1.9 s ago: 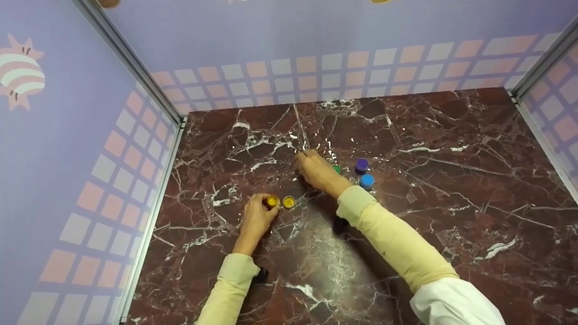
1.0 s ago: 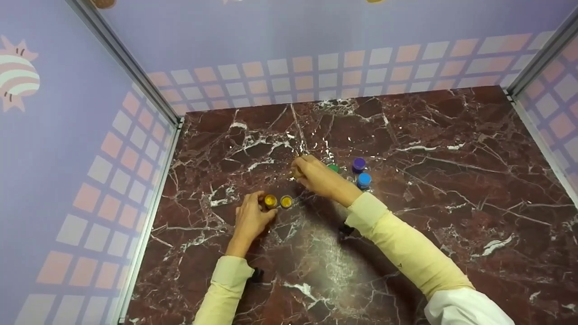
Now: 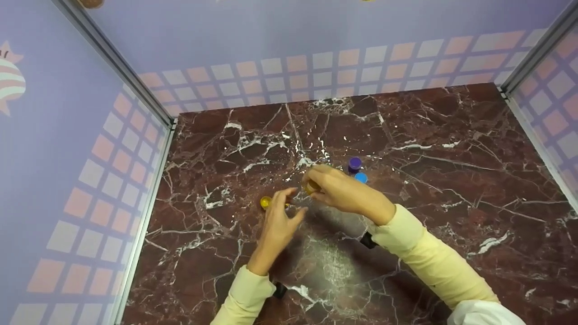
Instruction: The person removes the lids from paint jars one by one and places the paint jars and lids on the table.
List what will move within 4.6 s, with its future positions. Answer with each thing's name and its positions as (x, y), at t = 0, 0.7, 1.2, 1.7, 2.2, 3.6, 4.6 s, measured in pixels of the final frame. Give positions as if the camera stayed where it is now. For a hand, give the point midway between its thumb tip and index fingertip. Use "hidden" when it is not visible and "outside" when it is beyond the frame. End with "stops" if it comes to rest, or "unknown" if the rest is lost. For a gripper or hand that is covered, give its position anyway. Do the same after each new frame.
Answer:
yellow paint jar: (312, 190) (319, 203) (319, 205) (322, 202) (323, 203) (319, 208) (316, 210)
yellow jar lid: (312, 186) (323, 199) (323, 200) (327, 198) (327, 198) hidden hidden
left hand: (298, 195) (319, 202) (324, 201) (325, 197) (325, 200) (328, 201) (329, 212)
right hand: (305, 187) (314, 201) (318, 202) (316, 198) (317, 200) (322, 200) (324, 213)

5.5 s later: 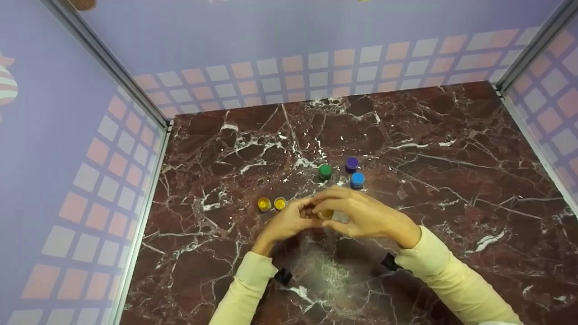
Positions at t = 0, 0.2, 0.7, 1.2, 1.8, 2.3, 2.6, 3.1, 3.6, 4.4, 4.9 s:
yellow jar lid: (326, 213) (324, 209) (327, 204) (331, 199) hidden hidden hidden hidden hidden hidden (328, 204)
right hand: (317, 213) (317, 199) (323, 187) (318, 192) (324, 196) (321, 201) (319, 205) (319, 213) (320, 216) (320, 193) (323, 184)

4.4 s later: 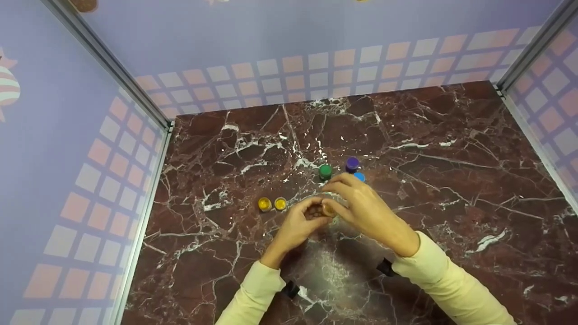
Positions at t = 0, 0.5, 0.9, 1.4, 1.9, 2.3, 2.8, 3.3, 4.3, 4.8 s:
right hand: (320, 193) (323, 184) (319, 187) (318, 193) (321, 195) (322, 199) (321, 207) (320, 217) (321, 226) (317, 209)

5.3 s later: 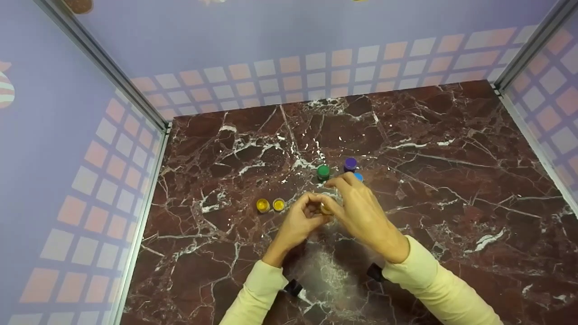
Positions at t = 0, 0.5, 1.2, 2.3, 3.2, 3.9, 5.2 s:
yellow paint jar: (319, 209) (318, 207) (314, 208) (313, 208) (321, 217) (326, 226) (324, 207)
yellow jar lid: (325, 208) (328, 200) hidden hidden (332, 217) (335, 226) (336, 203)
left hand: (326, 207) (322, 204) (321, 203) (324, 205) (331, 215) (330, 224) (321, 204)
right hand: (320, 187) (314, 190) (316, 195) (316, 205) (325, 217) (330, 227) (331, 201)

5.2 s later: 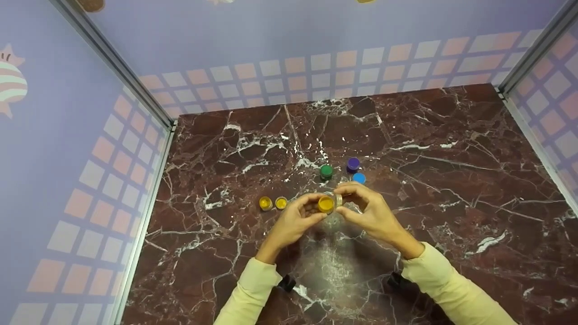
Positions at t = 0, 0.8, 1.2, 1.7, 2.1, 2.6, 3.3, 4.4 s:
yellow paint jar: (326, 205) (321, 206) (319, 209) (313, 201) (310, 201) (307, 202) stops
yellow jar lid: (339, 201) (337, 204) (335, 205) (333, 206) (330, 204) (326, 206) (319, 207) (318, 206)
left hand: (323, 203) (321, 205) (319, 206) (310, 199) (309, 197) (305, 199) stops
right hand: (333, 199) (333, 202) (331, 201) (328, 201) (324, 199) (319, 199) (313, 201) (315, 201)

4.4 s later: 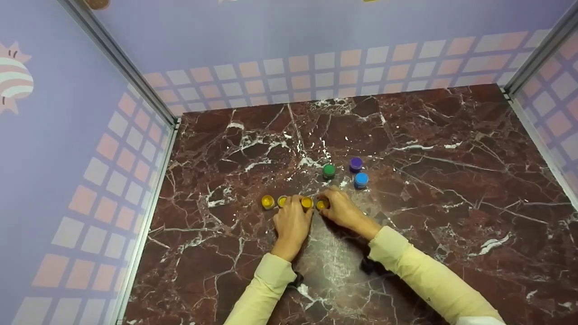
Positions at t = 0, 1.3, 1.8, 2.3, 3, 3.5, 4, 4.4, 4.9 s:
left hand: (304, 201) (302, 198) (303, 196) (303, 193) (304, 193) (303, 185) (305, 178) (312, 175) (321, 180)
right hand: (317, 200) (317, 197) (326, 187) (326, 175) (321, 168) (316, 168) (312, 166) (311, 167) (315, 174)

